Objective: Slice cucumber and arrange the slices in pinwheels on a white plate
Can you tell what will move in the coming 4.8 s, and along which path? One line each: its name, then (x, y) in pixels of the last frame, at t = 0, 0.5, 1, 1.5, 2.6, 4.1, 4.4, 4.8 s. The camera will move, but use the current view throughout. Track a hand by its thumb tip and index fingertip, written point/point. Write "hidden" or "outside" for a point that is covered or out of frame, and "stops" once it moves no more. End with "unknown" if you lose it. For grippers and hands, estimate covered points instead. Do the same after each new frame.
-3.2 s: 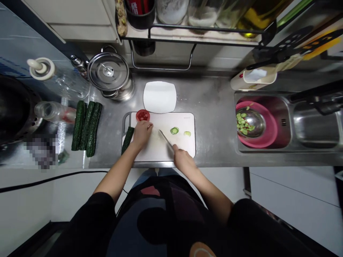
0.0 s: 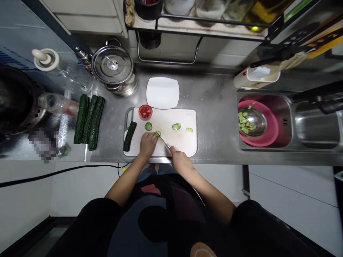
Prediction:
cucumber slice: (158, 133) (158, 133) (158, 133) (158, 134) (148, 126) stops
cucumber slice: (177, 126) (177, 126) (177, 126) (177, 126) (178, 126) (157, 135) stops
left hand: (156, 137)/(156, 134) (156, 137)/(156, 133) (156, 137)/(156, 133) (156, 136)/(157, 133) (174, 128)/(177, 125) (154, 134)/(156, 133) (153, 138)/(155, 136) (154, 138)/(155, 135)
right hand: (177, 157)/(170, 153) (177, 156)/(170, 152) (177, 156)/(170, 152) (181, 163)/(173, 157) (182, 158)/(174, 152) (179, 156)/(173, 150) (177, 159)/(171, 153) (175, 158)/(169, 153)

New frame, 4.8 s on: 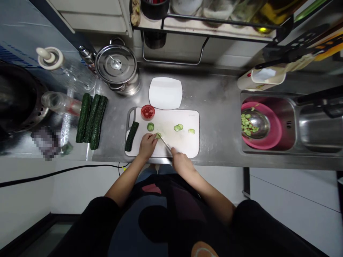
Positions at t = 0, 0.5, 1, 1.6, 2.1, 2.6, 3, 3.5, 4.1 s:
kitchen knife with black handle: (167, 145) (167, 145) (166, 145) (172, 140) (169, 137) (171, 139) (171, 139) (170, 137) (171, 141)
cucumber slice: (159, 136) (159, 136) (158, 135) (156, 131) (153, 128) (150, 126) stops
cucumber slice: (180, 126) (180, 126) (180, 126) (180, 126) (180, 126) (180, 127) (180, 126) (161, 138) (162, 136)
left hand: (156, 138)/(157, 135) (156, 138)/(157, 135) (156, 138)/(157, 135) (155, 131)/(155, 130) (160, 121)/(162, 120) (173, 129)/(176, 127) (176, 127)/(179, 127) (158, 139)/(161, 138) (158, 137)/(160, 136)
right hand: (177, 159)/(171, 154) (176, 158)/(170, 153) (177, 159)/(170, 154) (183, 156)/(177, 150) (178, 152)/(172, 145) (177, 151)/(172, 143) (178, 151)/(172, 143) (180, 151)/(174, 145) (181, 157)/(175, 150)

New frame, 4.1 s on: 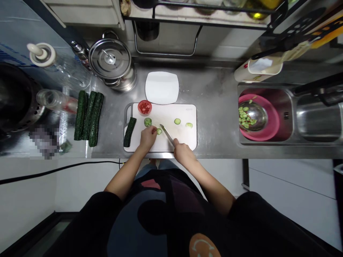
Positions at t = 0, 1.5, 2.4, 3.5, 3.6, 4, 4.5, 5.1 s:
kitchen knife with black handle: (168, 136) (167, 141) (167, 132) (168, 129) (167, 126) (165, 128) (164, 130) (165, 135)
cucumber slice: (159, 131) (159, 131) (148, 121) stops
cucumber slice: (177, 121) (177, 121) (177, 121) (167, 119) (158, 127) stops
left hand: (155, 132)/(157, 131) (155, 133)/(158, 132) (145, 118)/(148, 118) (166, 119)/(165, 118) (157, 126)/(157, 125) (155, 129)/(157, 126) (156, 131)/(158, 130) (156, 131)/(159, 129)
right hand: (179, 150)/(173, 145) (175, 156)/(169, 150) (176, 148)/(170, 142) (172, 143)/(167, 137) (173, 143)/(168, 138) (174, 142)/(169, 135) (174, 145)/(168, 138) (175, 149)/(168, 141)

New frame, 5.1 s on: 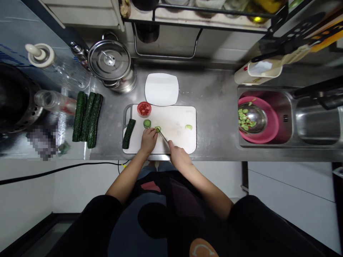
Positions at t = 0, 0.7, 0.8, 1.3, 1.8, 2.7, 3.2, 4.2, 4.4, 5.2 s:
kitchen knife with black handle: (165, 138) (165, 138) (164, 137) (168, 145) (190, 126) stops
white plate: (162, 89) (162, 89) (162, 89) (162, 89) (162, 89) (162, 89) (161, 89) (166, 129) (167, 130) (167, 132)
cucumber slice: (158, 129) (158, 129) (158, 129) (157, 129) (158, 128) (148, 123) stops
left hand: (156, 133)/(158, 131) (156, 133)/(159, 131) (155, 133)/(159, 131) (155, 133)/(158, 132) (158, 131)/(158, 128) (144, 121)/(146, 121) (143, 122)/(146, 120) (150, 137)/(150, 134) (150, 139)/(150, 136) (144, 130)/(145, 127)
right hand: (175, 152)/(168, 143) (174, 151)/(167, 143) (173, 151)/(166, 143) (180, 161)/(173, 155) (188, 138)/(190, 128) (176, 112)/(179, 106) (173, 100)/(175, 97) (179, 134)/(183, 139) (181, 138)/(180, 139) (182, 137)/(183, 135)

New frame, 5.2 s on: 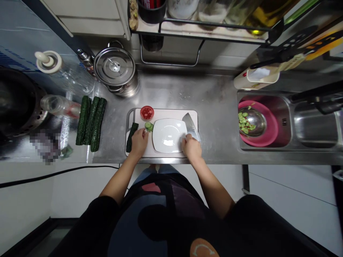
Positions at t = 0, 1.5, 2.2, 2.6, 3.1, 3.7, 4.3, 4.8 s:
cucumber slice: (149, 126) (149, 126) (149, 126) (149, 126) (149, 126) (150, 127) (151, 129) (168, 133)
cucumber slice: (148, 126) (170, 128) (170, 125) stops
left hand: (147, 133)/(147, 131) (166, 125)/(168, 125) (167, 126)/(169, 125) (165, 127)/(169, 126) (165, 127)/(170, 126) (149, 128)/(149, 127) (153, 128)/(149, 129) (167, 135)/(164, 133)
right hand: (184, 140)/(185, 139) (172, 128)/(174, 128) (174, 129)/(170, 128) (170, 133)/(167, 128) (170, 134)/(167, 128) (175, 134)/(170, 131) (171, 132)/(167, 130) (169, 132)/(169, 132)

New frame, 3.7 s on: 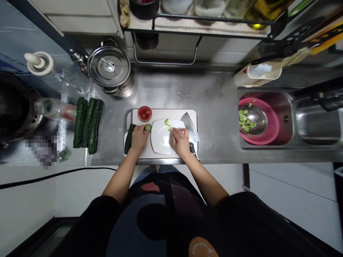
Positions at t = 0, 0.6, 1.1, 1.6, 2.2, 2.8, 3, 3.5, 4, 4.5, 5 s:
cucumber slice: (148, 128) (149, 130) (166, 134) (169, 124) stops
left hand: (148, 129)/(147, 128) (151, 129)/(147, 130) (166, 136)/(163, 134) (167, 128)/(169, 130) (166, 129)/(169, 130) (166, 131)/(169, 129) (166, 131)/(169, 129) (166, 132)/(169, 130) (166, 132)/(169, 129) (152, 127)/(155, 123) (147, 126)/(147, 126)
right hand: (174, 135)/(168, 131) (170, 133)/(165, 131) (168, 134)/(167, 133) (174, 122)/(171, 123) (173, 122)/(170, 124) (176, 122)/(172, 123) (174, 127)/(169, 125) (172, 129)/(168, 124) (172, 129)/(168, 124) (176, 130)/(172, 125) (169, 144)/(163, 140)

